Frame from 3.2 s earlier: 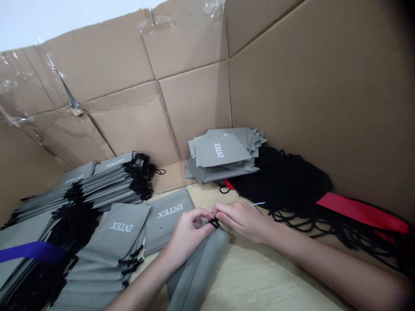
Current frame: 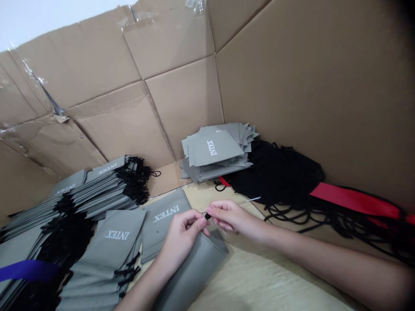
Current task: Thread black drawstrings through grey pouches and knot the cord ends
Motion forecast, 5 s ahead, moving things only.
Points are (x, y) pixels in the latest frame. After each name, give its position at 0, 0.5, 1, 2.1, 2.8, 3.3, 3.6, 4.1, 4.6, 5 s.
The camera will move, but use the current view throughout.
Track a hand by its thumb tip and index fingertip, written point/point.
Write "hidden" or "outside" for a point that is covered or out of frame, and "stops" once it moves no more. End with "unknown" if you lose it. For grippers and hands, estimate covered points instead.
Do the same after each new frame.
grey INTEX pouch: (193, 271) (193, 265) (197, 272) (197, 268) (198, 259) (198, 269) (199, 267) (199, 268) (200, 281) (199, 281)
black drawstring: (207, 217) (208, 217) (205, 224) (211, 220) (207, 213) (209, 228) (212, 225) (210, 222) (215, 242) (216, 238)
left hand: (208, 216)/(208, 228) (203, 219)/(200, 230) (206, 224)/(205, 235) (199, 224)/(201, 235) (200, 216)/(201, 226) (203, 226)/(202, 239) (206, 226)/(203, 238) (202, 225)/(207, 226) (219, 246)/(220, 254) (214, 236)/(202, 254)
right hand: (205, 207)/(215, 222) (211, 198)/(224, 213) (205, 220)/(220, 232) (210, 208)/(228, 221) (222, 187)/(226, 209) (209, 232)/(211, 234) (212, 229)/(213, 229) (208, 210)/(218, 226) (218, 242)/(232, 249) (219, 232)/(230, 239)

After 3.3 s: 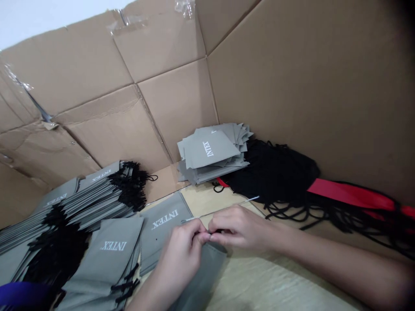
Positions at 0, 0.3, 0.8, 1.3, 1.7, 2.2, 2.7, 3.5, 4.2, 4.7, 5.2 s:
grey INTEX pouch: (201, 278) (201, 275) (202, 276) (203, 291) (203, 292) (198, 283) (198, 278) (192, 262) (198, 229) (190, 251) (176, 294)
black drawstring: (210, 232) (213, 229) (210, 226) (217, 247) (217, 243) (211, 229) (210, 228) (207, 218) (197, 190) (202, 193) (203, 230)
left hand: (203, 231)/(204, 244) (206, 230)/(204, 244) (202, 229)/(208, 230) (221, 251)/(223, 259) (216, 241)/(204, 261) (214, 228)/(207, 250) (214, 225)/(210, 247) (204, 212)/(205, 237) (173, 209)/(186, 212) (166, 217)/(154, 231) (180, 244)/(166, 249)
right hand: (211, 237)/(212, 239) (213, 233)/(214, 233) (208, 214)/(219, 229) (220, 247)/(235, 254) (220, 237)/(232, 243) (209, 233)/(215, 235) (205, 217)/(227, 236) (210, 209)/(230, 227) (213, 186)/(213, 192) (207, 199)/(195, 202) (203, 222)/(203, 222)

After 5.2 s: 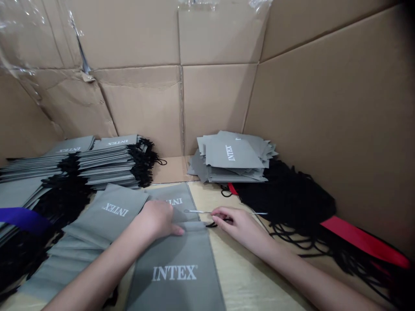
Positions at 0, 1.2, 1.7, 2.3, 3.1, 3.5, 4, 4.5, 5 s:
grey INTEX pouch: (174, 270) (170, 268) (175, 268) (173, 270) (171, 272) (170, 271) (172, 266) (175, 267) (186, 272)
black drawstring: (211, 225) (210, 215) (210, 219) (213, 223) (212, 226) (213, 224) (210, 217) (215, 214) (216, 226)
left hand: (185, 229)/(171, 229) (205, 214)/(202, 222) (209, 212)/(207, 221) (205, 218)/(202, 224) (202, 218)/(199, 226) (204, 222)/(201, 228) (199, 217)/(199, 224) (214, 214)/(216, 228) (216, 230)/(217, 235)
right hand: (213, 218)/(210, 218) (220, 206)/(222, 207) (214, 220)/(213, 226) (221, 215)/(222, 225) (221, 238)/(219, 226) (222, 223)/(223, 226) (225, 215)/(223, 218) (221, 217)/(218, 222) (220, 222)/(225, 235)

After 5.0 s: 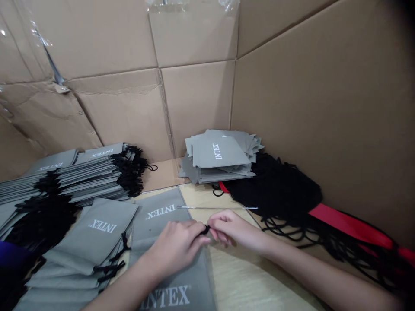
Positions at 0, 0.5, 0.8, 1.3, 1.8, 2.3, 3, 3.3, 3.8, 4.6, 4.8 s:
grey INTEX pouch: (176, 285) (183, 280) (191, 279) (215, 279) (217, 292) (212, 282) (215, 283) (214, 281) (215, 278) (218, 282) (218, 284)
black drawstring: (206, 230) (204, 213) (204, 216) (204, 218) (204, 231) (198, 221) (198, 223) (197, 221) (200, 218) (204, 222) (203, 224)
left hand: (205, 234)/(207, 238) (202, 214)/(195, 233) (204, 214)/(200, 231) (207, 216)/(203, 224) (207, 234)/(204, 219) (203, 224)/(195, 214) (198, 226)/(201, 213) (196, 222)/(200, 211) (200, 220)/(200, 221) (204, 224)/(206, 225) (205, 226)/(207, 226)
right hand: (209, 225)/(215, 238) (198, 235)/(199, 225) (198, 232)/(202, 227) (205, 226)/(205, 222) (214, 237)/(205, 240) (201, 225)/(201, 220) (200, 222)/(205, 224) (202, 224)/(203, 227) (205, 216)/(205, 214) (209, 210)/(205, 217) (207, 220)/(208, 226)

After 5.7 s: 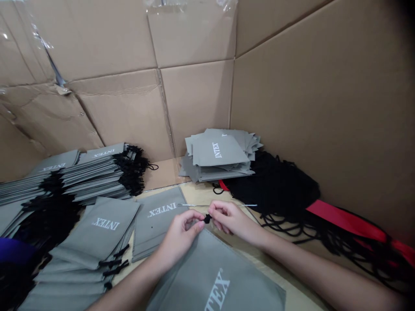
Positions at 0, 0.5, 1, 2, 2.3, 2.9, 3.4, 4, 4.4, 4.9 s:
grey INTEX pouch: (215, 279) (212, 274) (204, 281) (207, 281) (204, 280) (195, 282) (198, 283) (203, 282) (208, 281) (200, 278)
left hand: (207, 222)/(206, 220) (199, 223)/(212, 215) (208, 223)/(212, 231) (208, 219)/(207, 238) (208, 220)/(206, 237) (210, 224)/(209, 238) (216, 226)/(210, 229) (210, 222)/(205, 231) (211, 220)/(204, 226) (208, 222)/(199, 232)
right hand: (208, 209)/(214, 220) (210, 208)/(218, 220) (212, 212)/(218, 219) (206, 225)/(207, 226) (206, 222)/(210, 223) (205, 218)/(214, 232) (206, 215)/(219, 230) (211, 209)/(222, 226) (214, 203)/(226, 219) (211, 215)/(210, 214)

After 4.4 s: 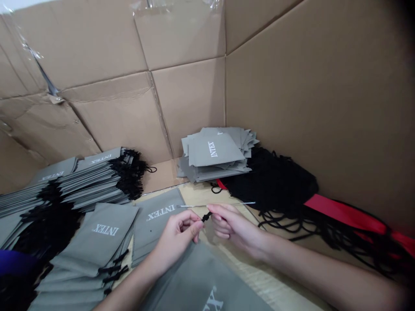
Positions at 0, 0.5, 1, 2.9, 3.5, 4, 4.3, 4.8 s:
grey INTEX pouch: (204, 283) (197, 281) (193, 293) (187, 268) (184, 270) (181, 272) (180, 272) (189, 277)
black drawstring: (206, 217) (201, 219) (212, 239) (208, 228) (210, 255) (208, 241) (201, 225) (203, 225)
left hand: (206, 221)/(200, 228) (203, 223)/(196, 233) (207, 235)/(199, 246) (209, 227)/(205, 250) (209, 241)/(204, 269) (206, 225)/(197, 252) (200, 220)/(199, 231) (203, 225)/(202, 241)
right hand: (208, 204)/(222, 219) (206, 216)/(207, 215) (206, 243)/(206, 245) (207, 221)/(226, 236) (206, 255)/(220, 267) (206, 242)/(213, 250) (205, 220)/(213, 232) (205, 215)/(203, 228)

